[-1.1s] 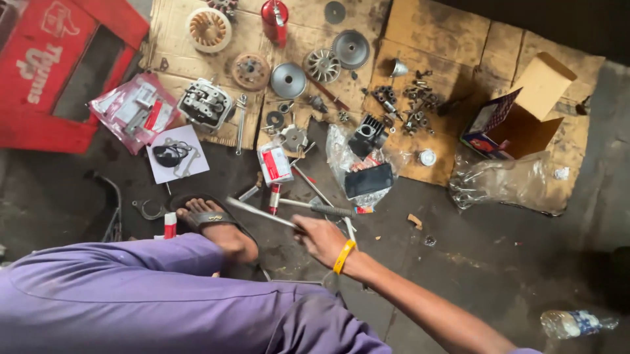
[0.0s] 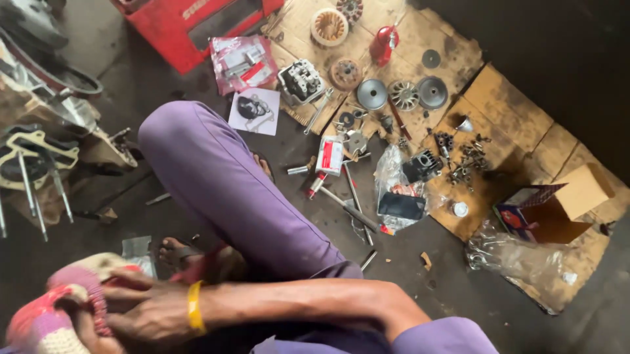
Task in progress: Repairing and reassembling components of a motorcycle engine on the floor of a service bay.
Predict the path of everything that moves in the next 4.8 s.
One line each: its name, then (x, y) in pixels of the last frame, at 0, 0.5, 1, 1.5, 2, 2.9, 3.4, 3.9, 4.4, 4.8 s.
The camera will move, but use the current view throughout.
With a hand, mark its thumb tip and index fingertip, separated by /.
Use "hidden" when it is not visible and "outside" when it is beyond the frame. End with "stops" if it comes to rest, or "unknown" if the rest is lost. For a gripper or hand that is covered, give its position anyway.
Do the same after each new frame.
red and beige striped rag: (67, 300) (125, 284) (124, 300) (196, 274) (224, 256) stops
right hand: (133, 338)/(101, 329) (154, 341)/(108, 320) (80, 283)/(53, 288) (117, 303)/(116, 279) (54, 191)/(44, 183) (31, 185)/(6, 171) (89, 183)/(68, 175) (85, 191)/(73, 181) (51, 194)/(33, 185) (77, 187)/(57, 184)

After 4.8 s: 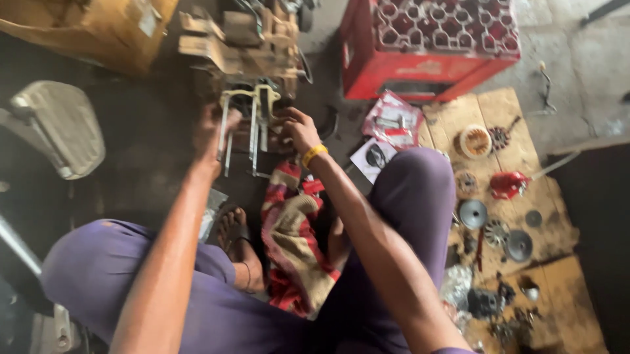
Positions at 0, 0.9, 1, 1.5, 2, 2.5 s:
red and beige striped rag: (293, 241) (295, 264) (294, 255) (274, 269) stops
red sealant tube with white cap: (313, 187) (313, 187) (313, 187) (292, 181) (287, 185) (286, 184)
left hand: (237, 114)/(226, 104) (279, 238)/(275, 236) (280, 232)/(275, 225) (273, 186)/(282, 174) (276, 199)/(286, 184) (276, 198)/(287, 182)
right hand: (287, 126)/(277, 116) (316, 199)/(324, 194) (313, 197)/(318, 197) (293, 167)/(301, 183) (294, 196)/(294, 196) (294, 189)/(300, 192)

